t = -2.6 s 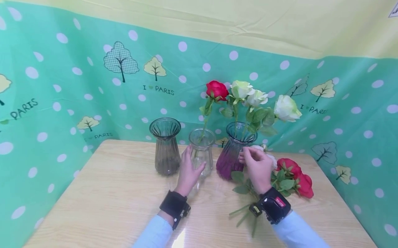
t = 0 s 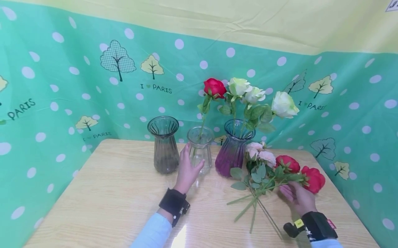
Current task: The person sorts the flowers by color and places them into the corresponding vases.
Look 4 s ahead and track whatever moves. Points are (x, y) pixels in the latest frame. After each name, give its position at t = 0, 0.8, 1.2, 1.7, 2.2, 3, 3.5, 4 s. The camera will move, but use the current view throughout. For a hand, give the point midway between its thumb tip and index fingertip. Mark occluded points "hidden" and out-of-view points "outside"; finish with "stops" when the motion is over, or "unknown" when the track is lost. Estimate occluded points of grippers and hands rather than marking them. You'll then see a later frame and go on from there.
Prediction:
red rose: (294, 180) (302, 165) (302, 160) (302, 156) (302, 152) (291, 141) (278, 135) (264, 125)
right hand: (290, 183) (294, 165) (292, 159) (293, 154) (287, 150) (272, 140) (260, 138) (247, 130)

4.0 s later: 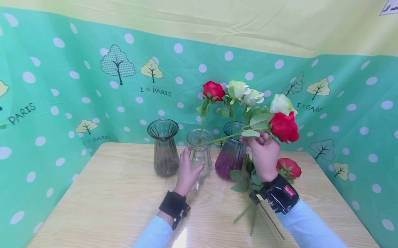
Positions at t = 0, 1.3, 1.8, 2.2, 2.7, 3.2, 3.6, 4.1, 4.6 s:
red rose: (262, 127) (211, 116) (207, 113) (206, 114) (220, 119) stops
right hand: (246, 132) (205, 123) (202, 122) (202, 125) (209, 135) (237, 151) (269, 162) (282, 179) (276, 184)

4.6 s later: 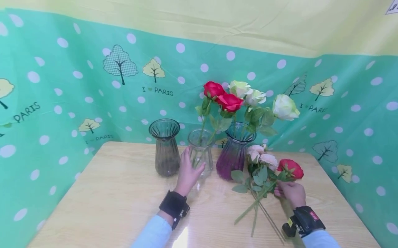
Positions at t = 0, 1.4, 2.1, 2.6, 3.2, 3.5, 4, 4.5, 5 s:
red rose: (281, 177) (300, 168) (309, 154) (314, 150) (290, 140) (279, 131) (262, 122) (252, 119) (244, 115)
right hand: (278, 185) (289, 170) (292, 150) (284, 143) (262, 136) (254, 129) (239, 124) (231, 124) (226, 122)

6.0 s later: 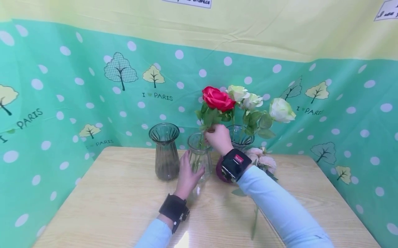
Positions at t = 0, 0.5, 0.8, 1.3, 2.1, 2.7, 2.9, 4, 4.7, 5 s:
red rose: (211, 115) (204, 114) (196, 112) (191, 110) stops
pale pink rose: (239, 192) (239, 192) (239, 192) (239, 192) (239, 192) (239, 192) (239, 192) (246, 185) (264, 163) (267, 159)
left hand: (193, 160) (194, 160) (194, 160) (194, 160) (191, 160) (175, 162) (169, 161) (160, 156) stops
right hand: (202, 134) (200, 134) (200, 134) (209, 137) (259, 158) (251, 183) (252, 184) (248, 183) (262, 169) (262, 164)

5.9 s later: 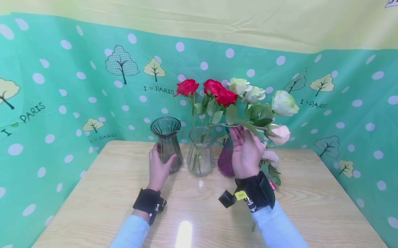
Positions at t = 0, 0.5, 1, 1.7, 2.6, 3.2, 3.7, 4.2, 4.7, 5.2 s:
pale pink rose: (249, 126) (233, 118) (212, 118) (194, 122) stops
pink peony sprig: (271, 170) (271, 170) (271, 170) (271, 170) (271, 170) (271, 170) (271, 170) (271, 170) (256, 164) (251, 161)
right hand: (242, 126) (221, 116) (197, 118) (179, 126) (233, 143) (275, 186) (272, 190) (266, 185) (263, 178) (260, 174)

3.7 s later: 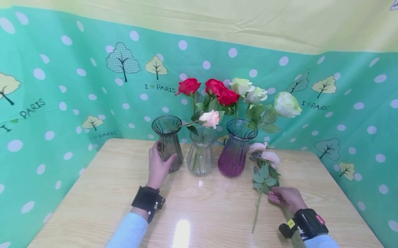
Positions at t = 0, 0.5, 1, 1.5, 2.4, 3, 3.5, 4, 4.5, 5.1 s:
pink peony sprig: (264, 172) (264, 172) (261, 168) (257, 166) (288, 162) (290, 144) (264, 119) (244, 113) (222, 109) (202, 104)
right hand: (271, 191) (266, 186) (263, 179) (260, 175) (270, 166) (263, 144) (240, 122) (224, 118) (205, 116) (189, 112)

